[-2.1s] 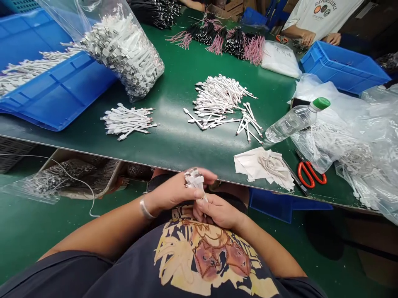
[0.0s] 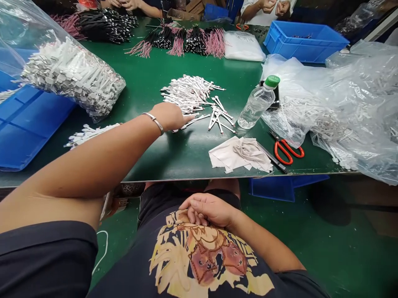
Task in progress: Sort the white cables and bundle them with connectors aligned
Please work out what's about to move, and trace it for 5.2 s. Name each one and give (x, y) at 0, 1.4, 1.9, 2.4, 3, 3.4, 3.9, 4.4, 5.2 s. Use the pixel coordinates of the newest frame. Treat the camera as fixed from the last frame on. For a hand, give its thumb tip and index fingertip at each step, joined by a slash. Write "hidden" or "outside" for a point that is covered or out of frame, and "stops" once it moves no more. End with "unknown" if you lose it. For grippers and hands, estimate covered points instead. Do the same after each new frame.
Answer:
bunch of white cables: (187, 123) (166, 123) (189, 120) (174, 120) (142, 97) (169, 121) (167, 116) (166, 125) (172, 123)
left hand: (190, 121)/(176, 123) (178, 126)/(170, 127) (184, 128)/(183, 131) (180, 116)/(182, 123) (157, 100)/(161, 97) (180, 115)/(173, 102) (176, 112)/(180, 109) (175, 116)/(186, 116) (172, 116)/(184, 117)
right hand: (190, 202)/(182, 210) (183, 199)/(177, 205) (204, 103)/(200, 104) (172, 113)/(176, 121) (192, 105)/(176, 115) (184, 110)/(168, 116) (196, 99)/(187, 108) (163, 144)/(160, 139) (164, 128)/(162, 137)

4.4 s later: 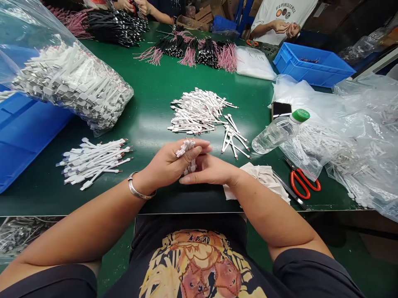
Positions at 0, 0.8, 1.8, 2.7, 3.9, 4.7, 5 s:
bunch of white cables: (187, 156) (189, 149) (188, 149) (185, 152) (175, 143) stops
left hand: (201, 151)/(210, 147) (192, 142)/(202, 141) (190, 140)/(200, 139) (193, 145)/(200, 141) (180, 132)/(182, 127) (178, 131)/(182, 128) (177, 130)/(182, 127)
right hand: (182, 179)/(176, 168) (181, 155)/(177, 163) (183, 164)/(179, 164) (181, 160)/(180, 174) (188, 150)/(188, 156) (196, 141)/(197, 149) (190, 149)/(191, 155)

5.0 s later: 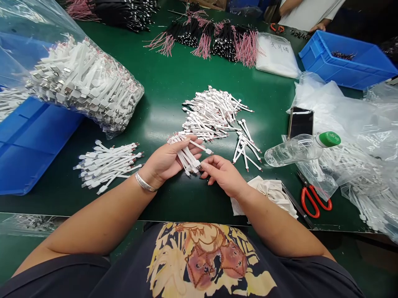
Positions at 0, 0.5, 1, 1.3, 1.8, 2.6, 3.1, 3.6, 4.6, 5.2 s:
right hand: (203, 163)/(203, 166) (201, 167)/(198, 168) (206, 159)/(203, 165) (208, 158)/(203, 163) (211, 155)/(206, 161) (209, 157)/(205, 164) (196, 173)/(196, 173) (203, 162)/(202, 171) (195, 172)/(195, 167) (202, 163)/(199, 167)

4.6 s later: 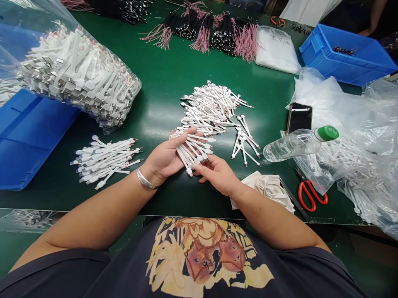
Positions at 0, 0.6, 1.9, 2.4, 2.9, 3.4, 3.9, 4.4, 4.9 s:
left hand: (189, 134)/(197, 130) (187, 133)/(195, 128) (188, 132)/(197, 126) (186, 131)/(196, 126) (193, 139)/(202, 136) (191, 138)/(200, 135) stops
right hand: (194, 167)/(193, 162) (200, 158)/(198, 162) (199, 164)/(198, 158) (212, 148)/(210, 162) (208, 152)/(197, 160) (206, 153)/(202, 161) (199, 161)/(199, 167) (195, 176)/(196, 170) (194, 172)/(194, 174)

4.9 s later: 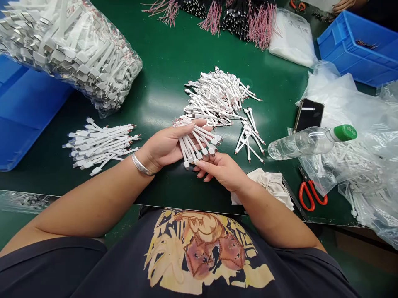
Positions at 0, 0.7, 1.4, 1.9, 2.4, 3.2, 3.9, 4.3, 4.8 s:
bunch of white cables: (196, 142) (197, 140) (197, 141) (197, 137) (211, 159) (211, 150) (212, 147) (207, 152) (204, 149)
left hand: (195, 126)/(207, 122) (194, 124)/(206, 119) (195, 124)/(208, 119) (206, 143)/(216, 133) (215, 187)/(234, 149) (209, 145)/(209, 140) (208, 140)/(206, 149) (214, 150)/(214, 157) (211, 148)/(207, 159)
right hand: (196, 164)/(196, 166) (199, 158)/(200, 159) (189, 173)/(188, 172) (209, 157)/(181, 176) (199, 183)/(190, 171) (198, 167)/(187, 163) (201, 157)/(195, 156) (195, 167)/(191, 173) (195, 164)/(191, 170)

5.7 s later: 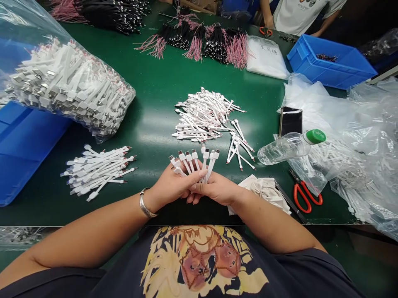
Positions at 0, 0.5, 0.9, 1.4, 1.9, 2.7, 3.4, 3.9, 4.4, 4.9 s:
bunch of white cables: (197, 166) (196, 167) (198, 171) (177, 204) hidden hidden hidden hidden hidden hidden
bunch of white cables: (239, 143) (239, 143) (239, 143) (239, 143) (239, 143) (246, 146) (261, 154) (190, 127) (200, 152) (199, 162)
left hand: (207, 171)/(206, 177) (206, 172)/(211, 173) (207, 195)/(202, 156) (156, 209)/(171, 192) (149, 173)/(154, 160) (241, 146)/(249, 141) (252, 154)/(251, 156) (202, 128)/(202, 129) (211, 163)/(208, 140) (211, 169)/(216, 165)
right hand: (188, 186)/(186, 192) (187, 191)/(186, 200) (186, 194)/(191, 201) (183, 228)/(179, 215) (182, 221)/(174, 212) (185, 217)/(183, 211) (184, 214)/(185, 212) (210, 153)/(199, 159) (211, 152)/(192, 152) unknown

